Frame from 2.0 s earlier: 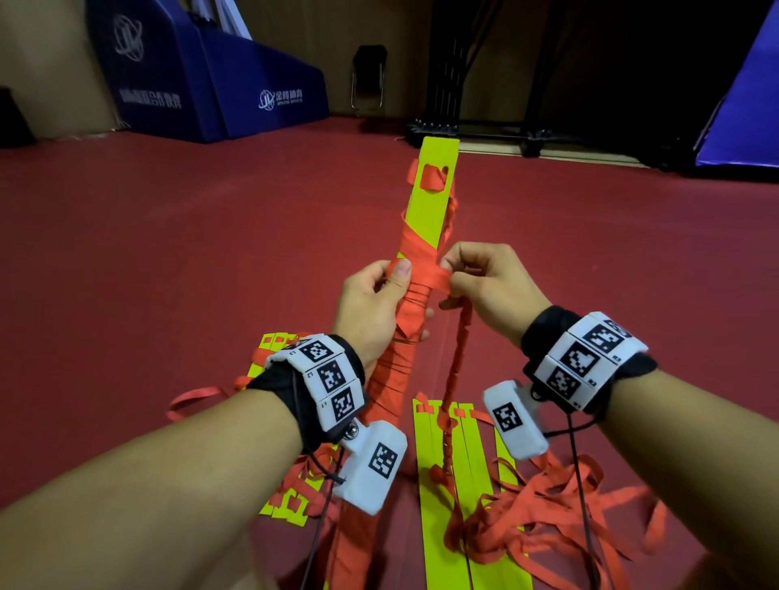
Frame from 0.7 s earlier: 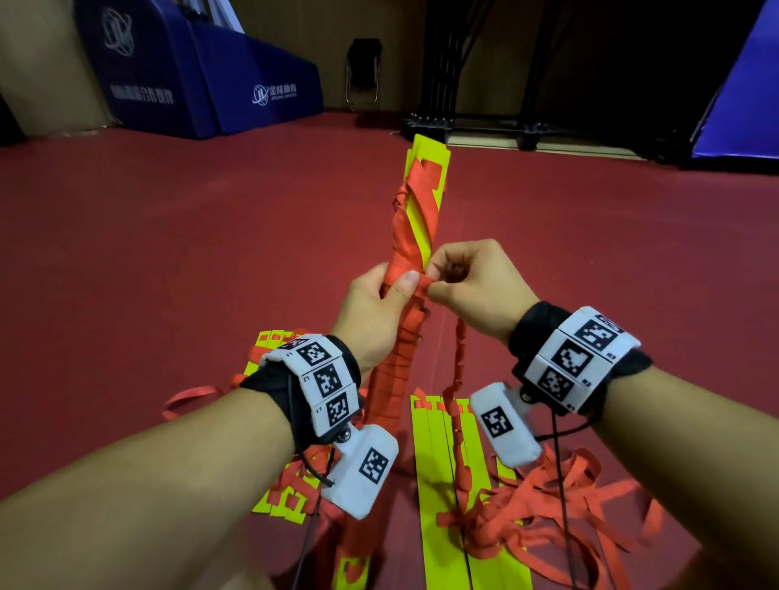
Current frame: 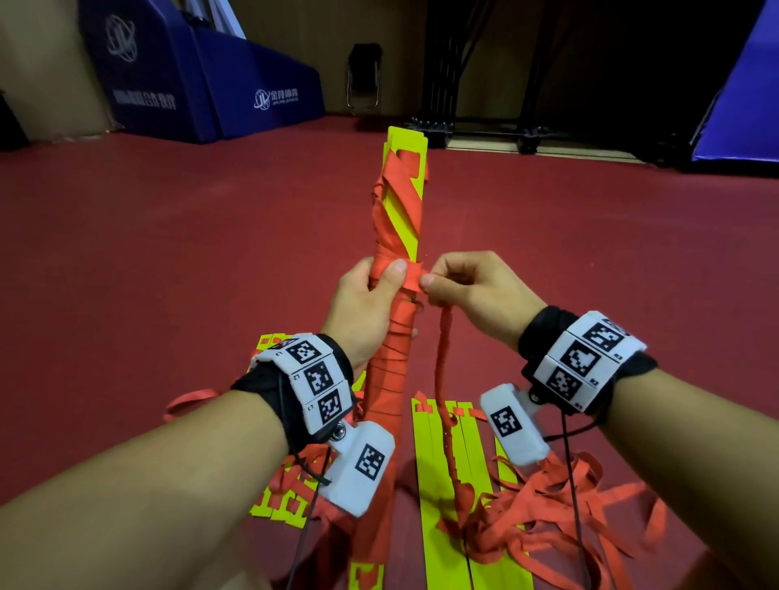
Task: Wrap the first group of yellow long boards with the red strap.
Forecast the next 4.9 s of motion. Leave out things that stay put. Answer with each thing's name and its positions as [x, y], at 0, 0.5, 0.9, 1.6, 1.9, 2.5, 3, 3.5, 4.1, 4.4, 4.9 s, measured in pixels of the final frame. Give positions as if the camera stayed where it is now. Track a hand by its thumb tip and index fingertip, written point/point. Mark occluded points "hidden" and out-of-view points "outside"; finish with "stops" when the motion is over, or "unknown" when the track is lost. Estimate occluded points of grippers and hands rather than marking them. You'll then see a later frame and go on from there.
bundle of yellow boards wrapped with red strap: [391, 353] [383, 362] [406, 345] [396, 361] [393, 351] [392, 353] [396, 353] [390, 357] [384, 362] [410, 357] [402, 357]
left hand: [401, 261]/[411, 275] [397, 246]/[410, 283] [406, 247]/[411, 275] [416, 272]/[428, 284] [403, 261]/[413, 271] [400, 259]/[405, 270] [395, 258]/[424, 282] [400, 264]/[413, 278] [393, 254]/[398, 269] [405, 263]/[426, 278] [408, 265]/[426, 275]
right hand: [418, 277]/[432, 299] [424, 258]/[434, 276] [424, 261]/[428, 263] [421, 270]/[421, 271] [434, 276]/[435, 267] [438, 280]/[430, 284] [414, 270]/[427, 279] [435, 289]/[434, 297] [434, 258]/[439, 270] [422, 262]/[429, 273] [426, 270]/[438, 280]

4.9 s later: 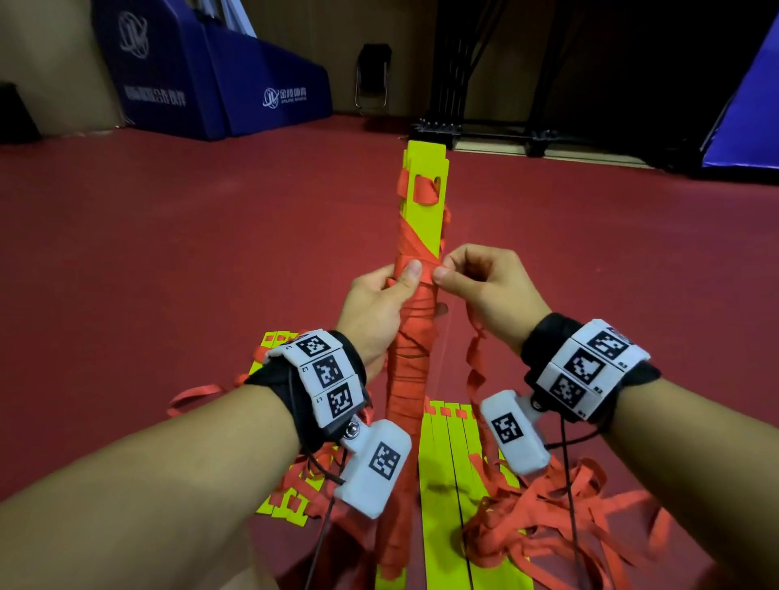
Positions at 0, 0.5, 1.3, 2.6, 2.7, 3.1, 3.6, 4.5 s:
bundle of yellow boards wrapped with red strap: [409, 358] [397, 360] [404, 368] [403, 367] [411, 369] [402, 369] [392, 358] [403, 360]
left hand: [417, 266]/[434, 276] [409, 263]/[408, 268] [411, 255]/[434, 279] [413, 257]/[439, 296] [423, 261]/[445, 291] [424, 270]/[434, 290] [422, 252]/[423, 266] [400, 255]/[434, 276]
right hand: [435, 271]/[446, 282] [431, 293]/[432, 301] [418, 277]/[429, 292] [426, 284]/[434, 290] [425, 275]/[436, 287] [451, 287]/[446, 296] [413, 273]/[424, 285] [418, 273]/[433, 277]

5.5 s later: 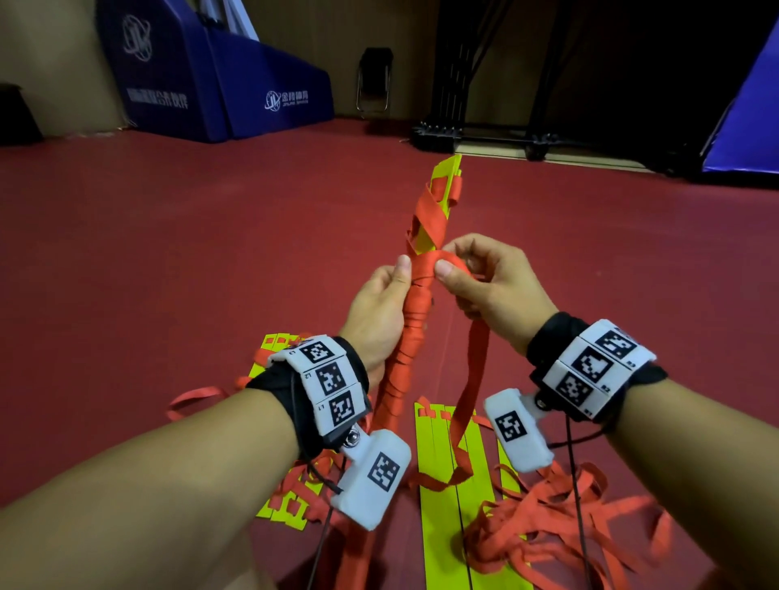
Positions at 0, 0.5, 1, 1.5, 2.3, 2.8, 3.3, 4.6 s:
bundle of yellow boards wrapped with red strap: [400, 365] [424, 371] [406, 369] [410, 370] [405, 375] [405, 372] [426, 376] [404, 367]
left hand: [403, 255]/[419, 279] [421, 256]/[464, 289] [398, 251]/[435, 280] [412, 262]/[448, 283] [401, 255]/[415, 279] [405, 264]/[423, 288] [419, 265]/[448, 291] [394, 243]/[431, 278]
right hand: [433, 265]/[441, 266] [422, 277]/[443, 287] [434, 278]/[438, 287] [419, 290]/[438, 277] [435, 287]/[436, 283] [426, 283]/[433, 295] [424, 285]/[468, 302] [407, 268]/[427, 282]

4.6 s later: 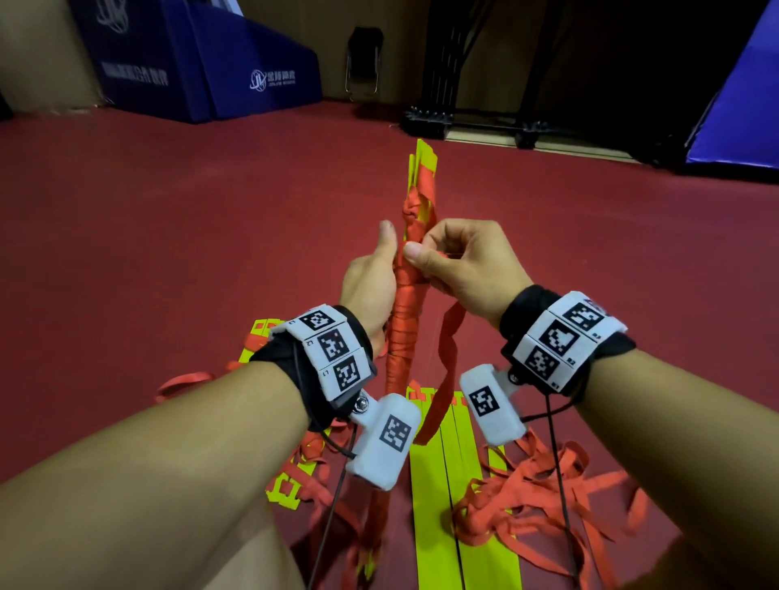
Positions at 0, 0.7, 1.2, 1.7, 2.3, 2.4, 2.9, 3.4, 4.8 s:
bundle of yellow boards wrapped with red strap: [400, 347] [408, 357] [420, 363] [421, 351] [429, 360] [430, 360] [420, 364] [411, 356] [411, 346]
left hand: [391, 224]/[427, 260] [419, 227]/[429, 268] [445, 219]/[425, 247] [482, 239]/[432, 249] [455, 225]/[445, 255] [452, 226]/[445, 260] [426, 255]/[448, 271] [412, 240]/[422, 261] [405, 209]/[414, 247]
right hand: [404, 248]/[424, 263] [434, 259]/[450, 255] [444, 250]/[454, 270] [433, 264]/[440, 277] [426, 271]/[425, 254] [428, 269]/[439, 263] [433, 250]/[464, 277] [444, 253]/[449, 258] [450, 258]/[454, 237]

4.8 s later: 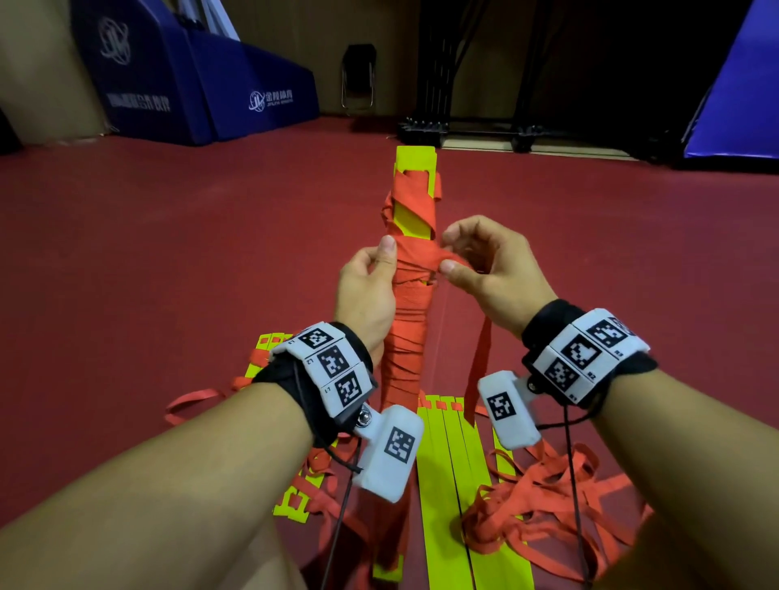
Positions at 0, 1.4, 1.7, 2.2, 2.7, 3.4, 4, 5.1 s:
bundle of yellow boards wrapped with red strap: [404, 353] [399, 361] [399, 361] [410, 362] [413, 366] [406, 370] [415, 369] [406, 372]
left hand: [391, 221]/[405, 256] [412, 247]/[435, 269] [403, 240]/[430, 264] [410, 248]/[435, 262] [416, 246]/[448, 272] [406, 251]/[431, 265] [418, 244]/[447, 258] [404, 244]/[428, 267]
right hand: [438, 266]/[440, 246] [437, 251]/[447, 253] [446, 246]/[451, 252] [428, 255]/[435, 248] [426, 257]/[447, 273] [417, 263]/[433, 264] [435, 247]/[448, 261] [412, 263]/[413, 251]

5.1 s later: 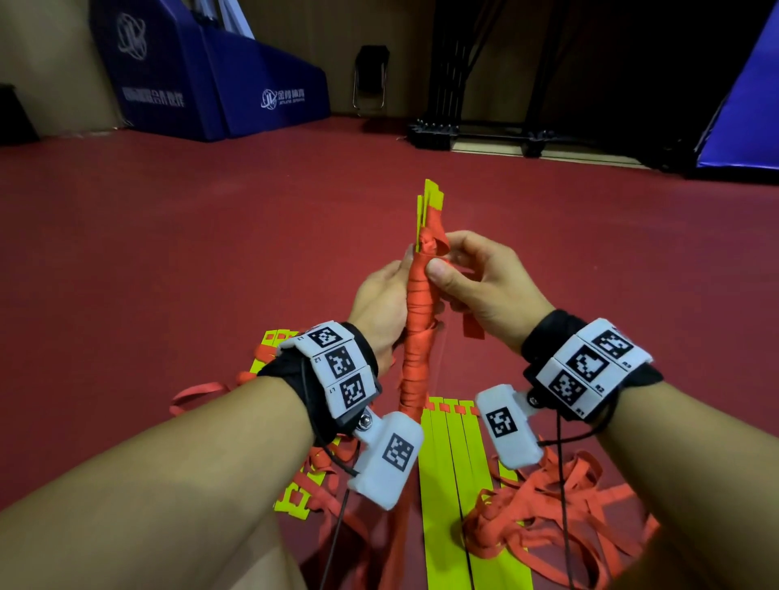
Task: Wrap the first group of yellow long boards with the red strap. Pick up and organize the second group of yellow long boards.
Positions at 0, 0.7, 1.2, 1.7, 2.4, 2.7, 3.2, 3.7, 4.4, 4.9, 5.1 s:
bundle of yellow boards wrapped with red strap: [415, 372] [416, 368] [412, 360] [444, 370] [434, 368] [428, 371] [421, 410] [404, 522] outside outside outside
left hand: [417, 244]/[440, 268] [418, 238]/[420, 260] [408, 252]/[414, 271] [445, 260]/[446, 261] [431, 256]/[437, 258] [423, 259]/[417, 261] [427, 280]/[420, 288] [390, 394]/[390, 396] [389, 484]/[380, 487] [389, 507]/[384, 500] [388, 507]/[380, 497]
right hand: [426, 263]/[426, 251] [444, 265]/[439, 252] [434, 271]/[432, 252] [446, 259]/[454, 257] [443, 248]/[451, 258] [444, 250]/[438, 274] [420, 286]/[419, 303] [395, 393]/[405, 416] [391, 482]/[408, 503] [394, 512]/[394, 517] [412, 516]/[406, 510]

